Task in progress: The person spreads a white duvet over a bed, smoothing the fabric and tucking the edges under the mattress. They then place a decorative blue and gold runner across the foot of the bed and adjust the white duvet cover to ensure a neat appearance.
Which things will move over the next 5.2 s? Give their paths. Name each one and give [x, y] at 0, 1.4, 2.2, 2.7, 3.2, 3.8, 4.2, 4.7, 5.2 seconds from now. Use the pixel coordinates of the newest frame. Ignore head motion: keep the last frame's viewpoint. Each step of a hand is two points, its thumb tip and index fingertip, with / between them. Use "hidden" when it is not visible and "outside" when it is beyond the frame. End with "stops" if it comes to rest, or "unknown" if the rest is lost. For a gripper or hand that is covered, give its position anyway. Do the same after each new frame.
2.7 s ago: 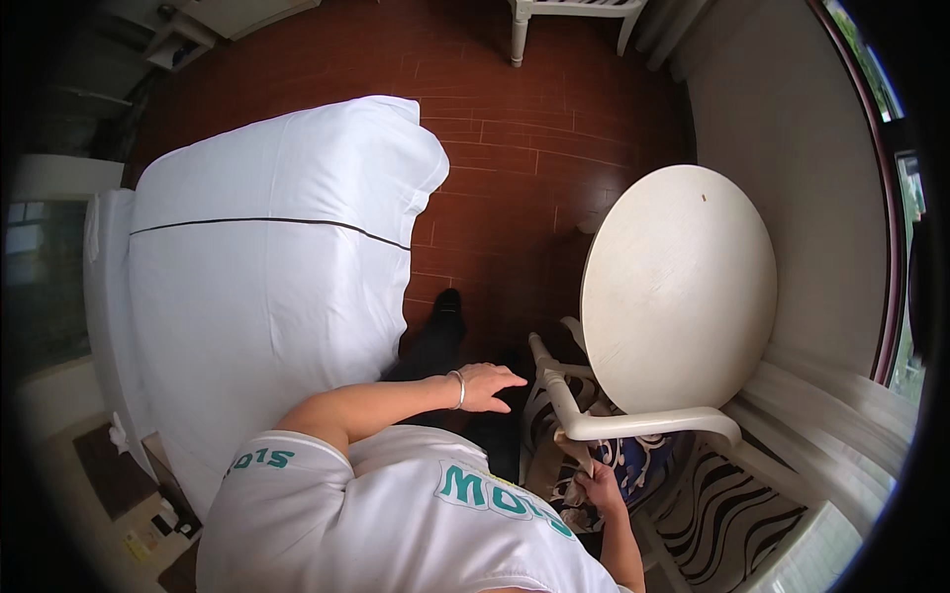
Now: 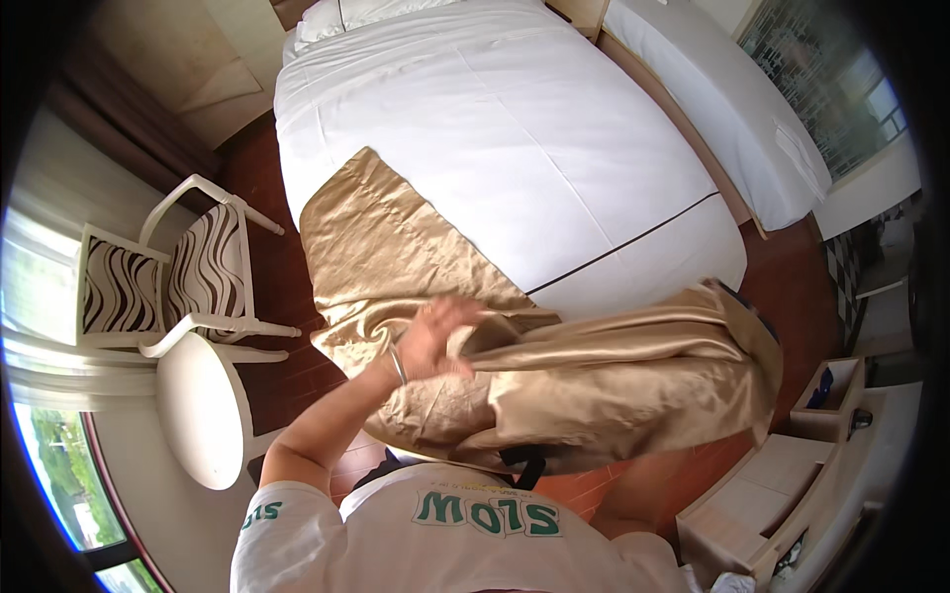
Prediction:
blue and gold bed runner: [512, 363] [554, 238] [558, 253] [547, 252] [552, 251] [533, 226] [533, 270] [537, 258] [553, 234]
left hand: [462, 390]/[472, 315] [458, 197]/[459, 176] [419, 305]/[399, 280] [387, 288]/[388, 270] [367, 206]/[371, 209] [279, 201]/[301, 203] [317, 287]/[320, 288] [310, 239]/[312, 242] [374, 297]/[376, 260]
right hand: [687, 361]/[707, 334] [711, 197]/[719, 186] [449, 352]/[442, 352] [531, 374]/[520, 352] [517, 290]/[522, 285] [455, 335]/[456, 328] [368, 400]/[376, 409] [373, 405]/[375, 412] [398, 480]/[400, 475]

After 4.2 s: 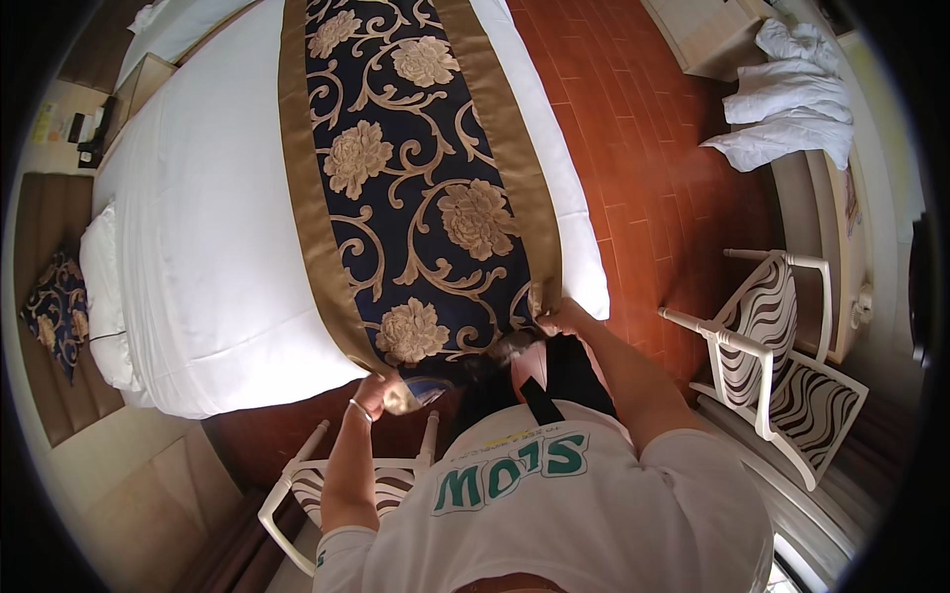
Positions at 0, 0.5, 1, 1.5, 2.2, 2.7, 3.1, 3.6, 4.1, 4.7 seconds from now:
blue and gold bed runner: [408, 141] [396, 136] [374, 118] [337, 126] [337, 126] [337, 126] [352, 110] [387, 88] [403, 55] [386, 33]
left hand: [395, 373]/[396, 370] [338, 377]/[342, 376] [415, 300]/[373, 291] [893, 231]/[897, 223] outside outside outside outside outside outside
right hand: [534, 322]/[544, 317] [540, 318]/[545, 320] [621, 307]/[615, 306] [709, 238]/[702, 238] [712, 94]/[709, 97] outside outside outside outside outside

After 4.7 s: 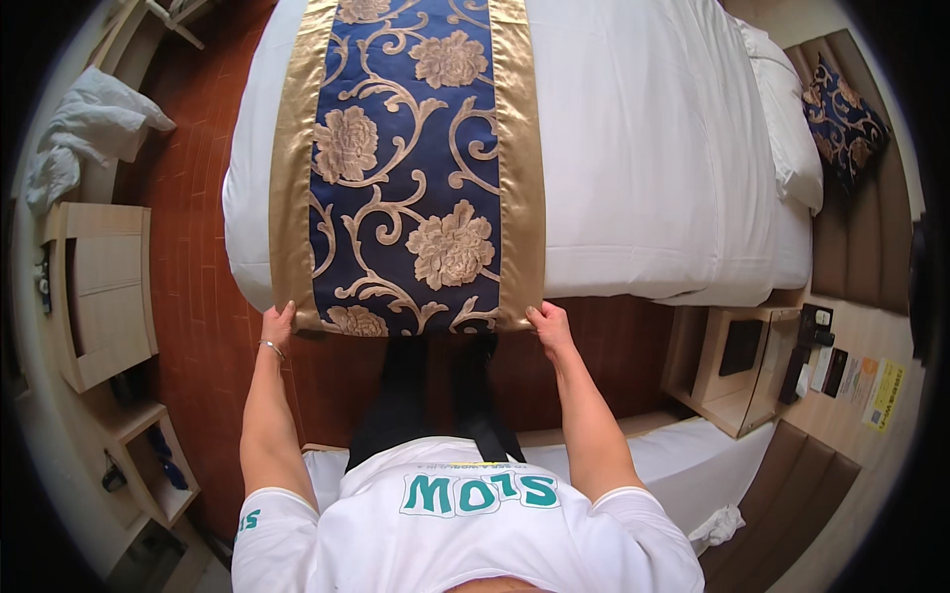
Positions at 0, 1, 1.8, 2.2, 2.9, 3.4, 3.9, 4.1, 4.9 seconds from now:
blue and gold bed runner: [401, 111] [376, 106] stops
white duvet: [601, 119] [601, 119] [645, 111] [638, 125] [640, 140] [641, 144] [642, 162] [649, 174] [690, 160]
left hand: [293, 300]/[298, 299] [694, 285]/[689, 267] [695, 276]/[692, 274] [667, 270]/[661, 269] [681, 185]/[677, 196] [685, 96]/[676, 106] [670, 75]/[660, 77] [672, 85]/[660, 91] [690, 233]/[684, 244]
right hand: [530, 310]/[526, 311] [635, 406]/[634, 400] [772, 274]/[768, 275] [766, 264]/[757, 268] [767, 242]/[759, 245] [766, 184]/[762, 191] [760, 139]/[753, 142] [765, 144]/[757, 146] [768, 256]/[761, 261]

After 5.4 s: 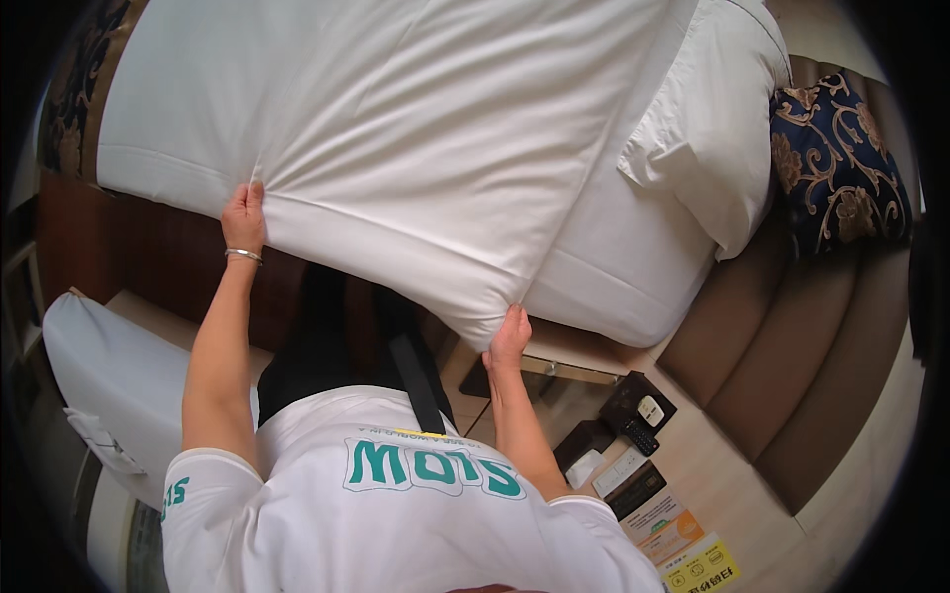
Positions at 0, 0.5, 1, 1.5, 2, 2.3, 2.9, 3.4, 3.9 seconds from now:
white duvet: [341, 89] [348, 107] [350, 105] outside stops
left hand: [261, 178]/[256, 198] [265, 188]/[259, 205] [269, 192]/[259, 212] [414, 170]/[396, 105] [297, 215]/[253, 186] [340, 194]/[304, 150] [262, 346]/[258, 327] [105, 286]/[109, 271] [134, 357]/[141, 355]
right hand: [514, 301]/[499, 298] [489, 314]/[480, 312] [540, 54]/[538, 20] [468, 229]/[462, 193] [436, 342]/[417, 326] [521, 208]/[556, 181] [446, 335]/[470, 313] [229, 93]/[231, 68] [58, 150]/[49, 137]

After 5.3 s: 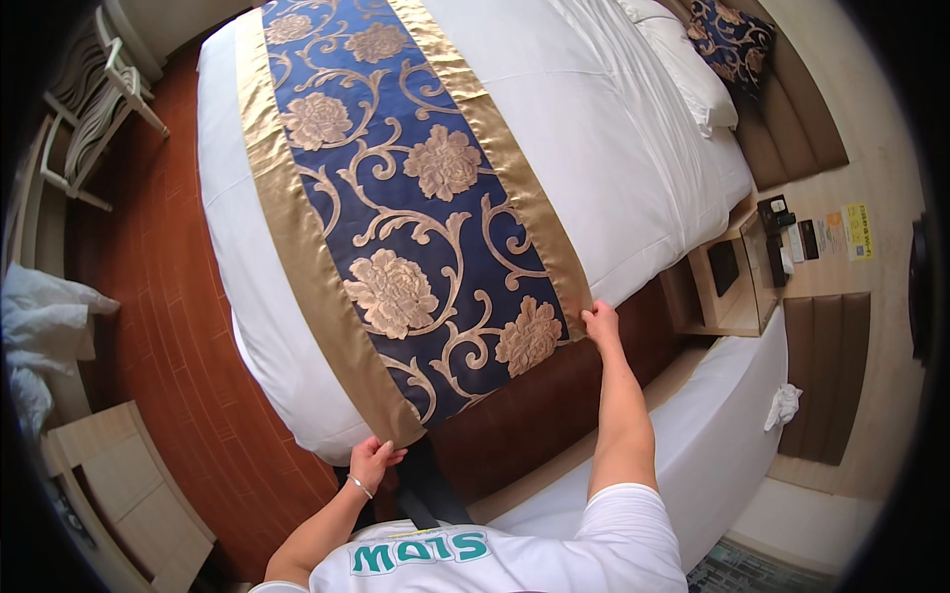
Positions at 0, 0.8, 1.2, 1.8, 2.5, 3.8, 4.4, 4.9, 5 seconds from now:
blue and gold bed runner: [386, 156] [416, 38] stops
white duvet: [549, 126] [549, 126] [549, 126] [549, 126] [549, 126] [549, 126] outside [566, 7] [562, 5]
left hand: [391, 441]/[397, 441] [197, 446]/[201, 444] [145, 352]/[151, 349] [107, 268]/[110, 271] [164, 41]/[167, 41] outside outside outside outside
right hand: [593, 312]/[600, 297] [433, 445]/[462, 442] [273, 285]/[283, 279] [168, 123]/[174, 121] [219, 25]/[224, 25] outside outside stops

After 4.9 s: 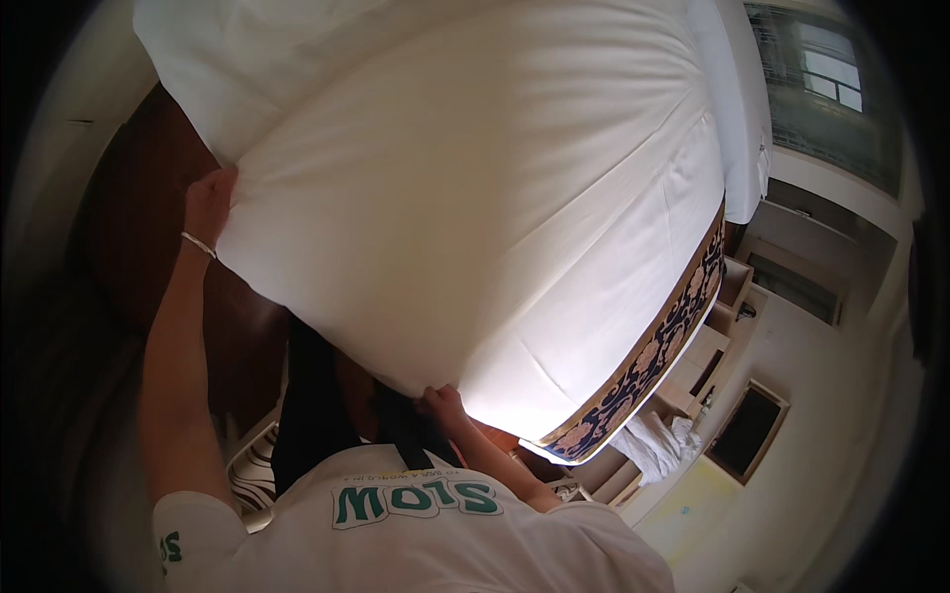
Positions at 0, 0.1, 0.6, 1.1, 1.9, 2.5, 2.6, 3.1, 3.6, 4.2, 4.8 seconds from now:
white duvet: [534, 222] [528, 230] [531, 234] [547, 238] [535, 241] [566, 230] [570, 231] [559, 240] [531, 252] [531, 216] [544, 215]
left hand: [232, 170]/[234, 185] [235, 176]/[236, 191] [226, 198]/[229, 203] [239, 223]/[239, 214] [191, 291]/[196, 282] [260, 225]/[244, 202] [257, 219]/[252, 212] [234, 213]/[226, 189] [248, 192]/[252, 197] [270, 145]/[259, 113] [328, 116]/[316, 115]
right hand: [426, 389]/[418, 391] [424, 389]/[417, 392] [416, 381]/[420, 380] [418, 384]/[420, 385] [427, 388]/[426, 391] [435, 387]/[434, 393] [437, 395]/[439, 397] [427, 391]/[426, 396] [413, 394]/[413, 392] [522, 292]/[530, 279] [529, 287]/[520, 303]

